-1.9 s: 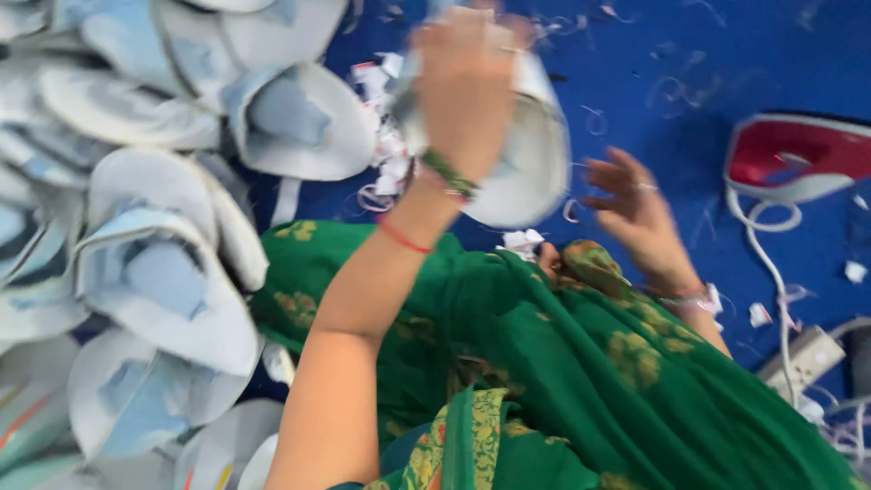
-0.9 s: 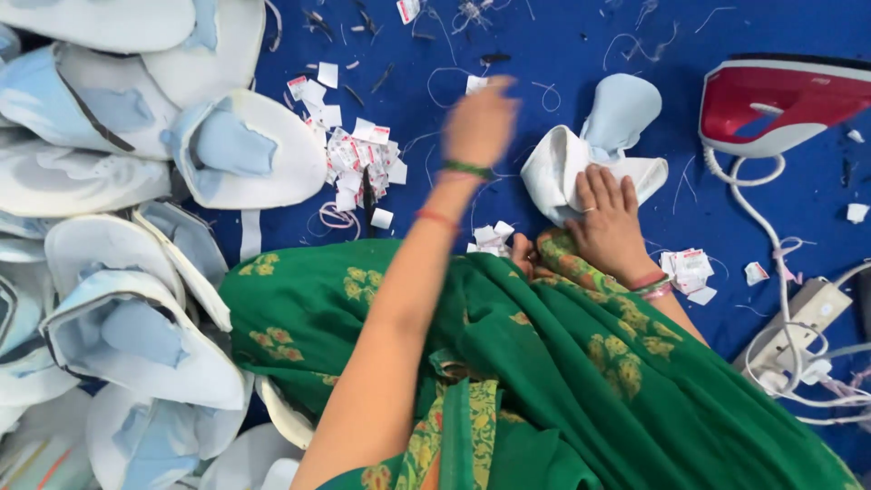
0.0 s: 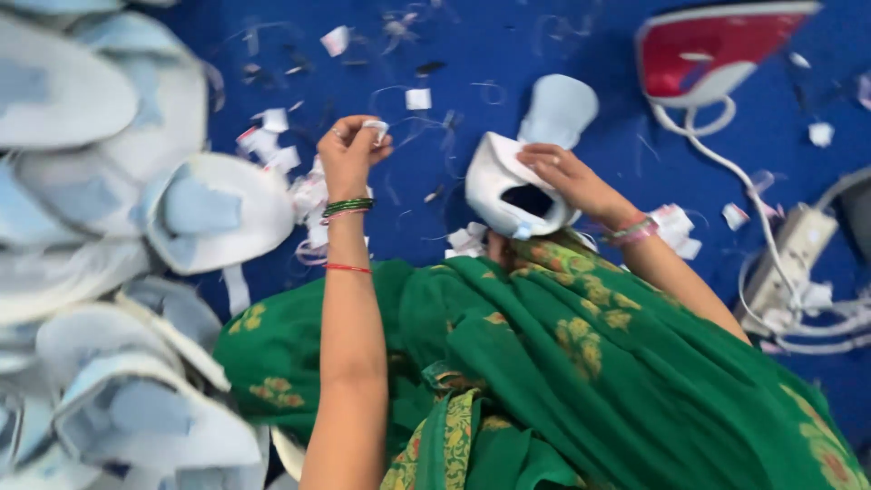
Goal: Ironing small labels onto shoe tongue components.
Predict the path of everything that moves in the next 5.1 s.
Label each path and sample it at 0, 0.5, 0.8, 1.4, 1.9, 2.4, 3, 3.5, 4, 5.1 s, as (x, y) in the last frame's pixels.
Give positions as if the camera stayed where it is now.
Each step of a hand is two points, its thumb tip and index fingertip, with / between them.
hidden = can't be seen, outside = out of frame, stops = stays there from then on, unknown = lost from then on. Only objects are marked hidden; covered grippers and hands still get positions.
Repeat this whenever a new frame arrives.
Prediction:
red and white iron: (710, 52) (710, 52) (710, 52) (710, 52) (631, 110) (634, 90) (642, 89) (601, 93) outside (701, 100)
white and blue shoe upper: (528, 166) (534, 193) (533, 196) (543, 189) (541, 188) (541, 183) (541, 184) (538, 187) hidden hidden
white and blue shoe upper: (215, 212) (215, 212) (215, 212) (215, 212) (215, 212) (215, 212) (215, 212) (215, 212) (215, 212) (518, 152)
small white and red label: (376, 131) (561, 119) (562, 114) (571, 112) (570, 112) (570, 112) (570, 112) hidden hidden hidden
left hand: (371, 125)/(376, 123) (555, 109)/(559, 108) (554, 111)/(560, 100) (531, 148)/(556, 114) (538, 147)/(558, 115) (585, 207)/(569, 167) (586, 211)/(571, 170) (577, 220)/(570, 177) unknown
right hand: (532, 184)/(527, 151) (531, 186)/(568, 138) (529, 187)/(562, 128) (648, 136)/(709, 132) (587, 111)/(625, 74) (584, 93)/(629, 55) (584, 106)/(612, 72) (559, 93)/(593, 66) (722, 20)/outside (543, 192)/(535, 158)

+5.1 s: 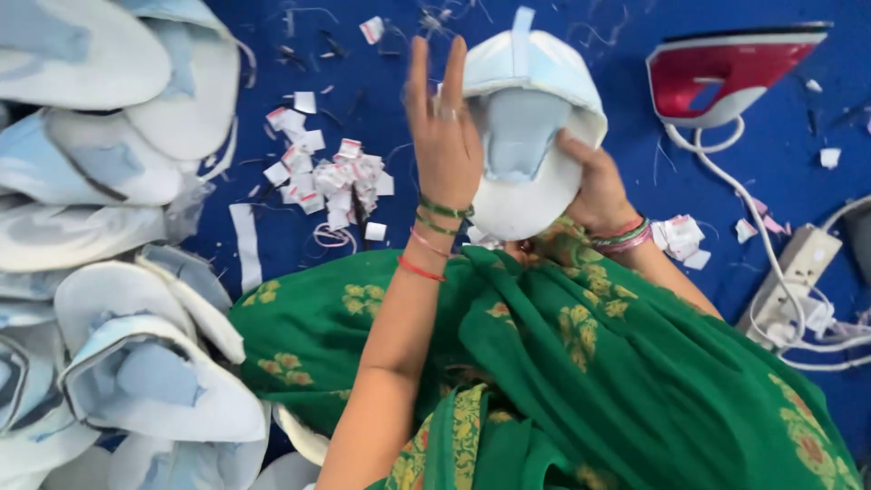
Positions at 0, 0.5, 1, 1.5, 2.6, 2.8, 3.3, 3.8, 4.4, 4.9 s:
red and white iron: (724, 73) (724, 73) (724, 73) (724, 73) (724, 73) (725, 85) (652, 134) (642, 148) (628, 132) (614, 115)
white and blue shoe upper: (528, 133) (570, 163) (544, 151) (541, 199) (530, 216) (532, 216) (538, 211) (540, 215) (541, 207) (534, 217)
small white and red label: hidden hidden (480, 225) (549, 144) (580, 152) (583, 152) hidden hidden hidden hidden
left hand: (460, 118)/(470, 62) (589, 112)/(565, 125) (483, 229)/(473, 225) (542, 134)/(549, 127) (545, 179)/(569, 153) (547, 181)/(572, 153) (559, 179)/(576, 154) (599, 224)/(572, 197) (586, 223)/(571, 200) (568, 232)/(563, 197)
right hand: (552, 169)/(546, 136) (598, 168)/(604, 127) (552, 158)/(534, 135) (555, 204)/(549, 194) (627, 166)/(671, 148) (686, 119)/(722, 102) (597, 151)/(630, 123) (588, 150)/(623, 124) (593, 141)/(621, 110) (574, 131)/(603, 103)

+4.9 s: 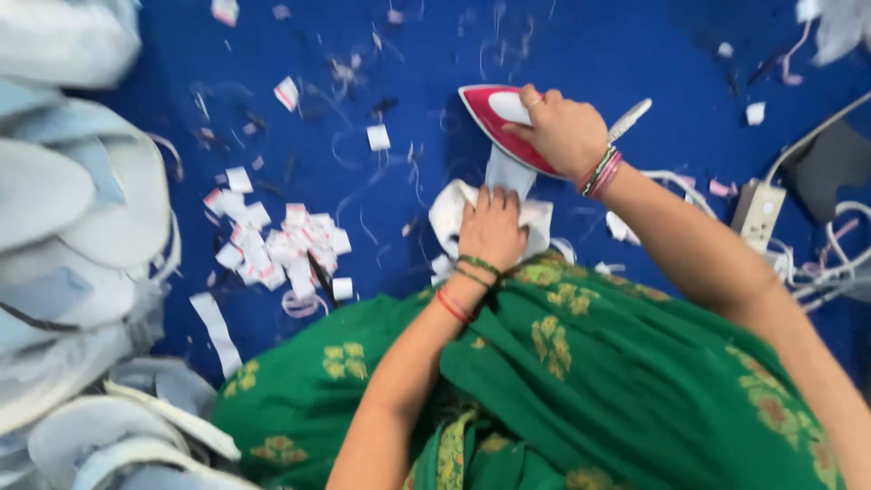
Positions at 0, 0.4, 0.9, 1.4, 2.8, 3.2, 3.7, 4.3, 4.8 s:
red and white iron: (524, 127) (568, 41) (597, 51) (623, 60) stops
white and blue shoe upper: (493, 215) outside hidden hidden hidden hidden hidden hidden hidden
white and blue shoe upper: (140, 475) (140, 475) (140, 475) (38, 449) (506, 167) (497, 164) (495, 199) stops
small white and red label: hidden hidden hidden hidden hidden (314, 197) (487, 126) (503, 119) (502, 118)
left hand: (523, 230)/(512, 196) outside (176, 244)/(114, 225) outside (447, 128)/(443, 118) (315, 190)/(299, 197) (473, 127)/(474, 120) (489, 149)/(491, 120) (486, 160)/(497, 121)
right hand: (504, 132)/(526, 98) (590, 37)/(621, 11) (616, 60)/(640, 6) (601, 111)/(628, 87) (526, 211)/(502, 176) (501, 175)/(468, 159) (492, 181)/(480, 177) (500, 173)/(505, 129) (591, 125)/(630, 106)

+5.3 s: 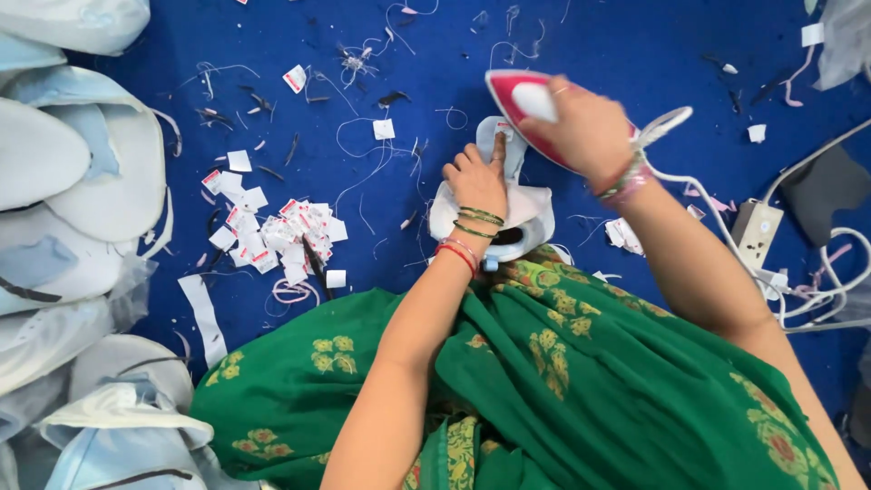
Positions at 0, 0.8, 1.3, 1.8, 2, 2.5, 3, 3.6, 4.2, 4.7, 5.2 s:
red and white iron: (551, 120) (515, 131) (538, 106) (522, 116) (569, 81) (636, 63) (616, 54) (645, 80) stops
white and blue shoe upper: (129, 412) (129, 412) (129, 412) (129, 412) (129, 412) (129, 412) (75, 479) (495, 85) (528, 153) (528, 178) (516, 175)
left hand: (491, 165)/(500, 132) (554, 228)/(522, 185) (547, 225)/(518, 186) (549, 240)/(525, 198) (521, 143)/(489, 131) (292, 94)/(286, 76) (45, 437)/outside (530, 238)/(519, 180) (510, 144)/(488, 142) (509, 148)/(496, 117) (522, 174)/(530, 139)
right hand: (526, 120)/(559, 88) (495, 127)/(524, 99) (498, 121)/(526, 88) (499, 115)/(529, 88) (561, 73)/(593, 60) (620, 93)/(649, 54) (595, 110)/(630, 72) (537, 143)/(512, 139) (596, 135)/(602, 103) (521, 256)/(509, 209) (600, 192)/(603, 186)

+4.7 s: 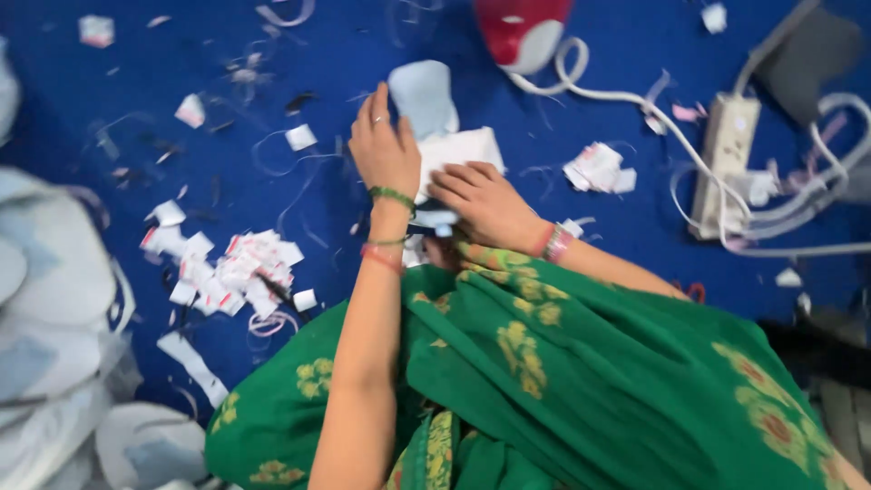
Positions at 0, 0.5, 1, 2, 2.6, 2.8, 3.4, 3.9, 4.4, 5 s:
red and white iron: (524, 27) (524, 27) (524, 27) (524, 27) outside (431, 52) (400, 38) (407, 83) (374, 71) outside
white and blue shoe upper: (442, 147) (433, 145) (433, 140) (422, 164) (426, 155) (424, 155) (414, 141) (413, 149) (413, 151) hidden
small white and red label: hidden hidden (601, 136) (409, 80) (409, 79) (408, 78) (394, 66) hidden hidden hidden
left hand: (413, 120)/(389, 90) (439, 142)/(434, 103) (440, 145)/(446, 119) (428, 134)/(400, 89) (429, 129)/(400, 81) (430, 133)/(400, 81) (465, 158)/(427, 121) (463, 161)/(425, 122) (464, 161)/(423, 122) outside
right hand: (459, 231)/(429, 187) (524, 138)/(526, 130) (602, 140)/(614, 133) (414, 82)/(413, 72) (488, 22)/outside (436, 46)/outside (399, 47)/outside (408, 96)/(414, 43) (374, 76)/(389, 29) outside

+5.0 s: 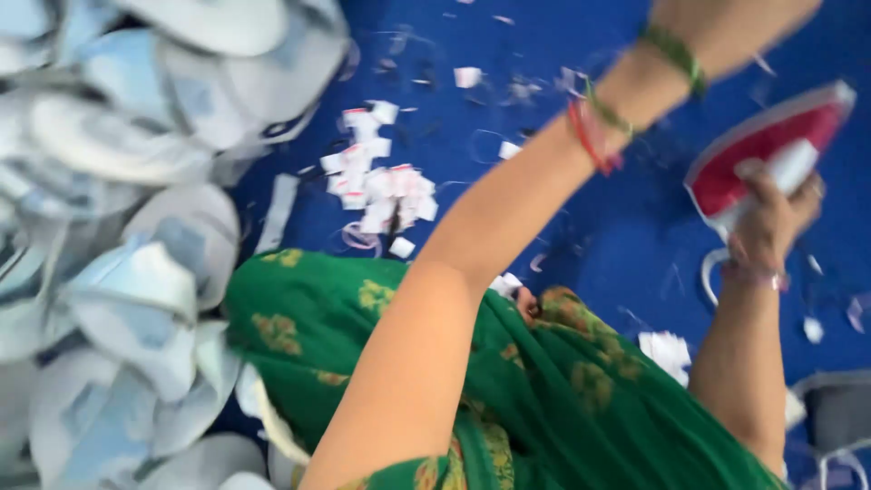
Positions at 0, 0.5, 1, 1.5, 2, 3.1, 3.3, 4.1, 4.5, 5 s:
red and white iron: (765, 157) (745, 206) (762, 200) stops
white and blue shoe upper: (286, 68) (308, 71) (465, 87) (628, 202) (594, 236) (579, 238) (583, 242) (590, 259) (583, 262) (578, 263)
small white and red label: hidden hidden hidden hidden hidden hidden (403, 194) (580, 214) hidden hidden
left hand: (734, 14)/outside (292, 109)/(259, 98) (426, 142)/(432, 128) (586, 213)/(570, 166) (577, 195)/(574, 180) (414, 207)/(417, 200) (422, 199)/(420, 195) (574, 210)/(576, 199) (565, 251)/(585, 215) (565, 233)/(579, 214)
right hand: (756, 168)/(789, 157) (730, 225)/(761, 204) (671, 264)/(675, 253) (669, 216)/(651, 197) (586, 288)/(578, 256) (575, 254)/(567, 227) (575, 259)/(571, 230) (564, 259)/(602, 213) (570, 257)/(593, 218) (579, 255)/(605, 208)

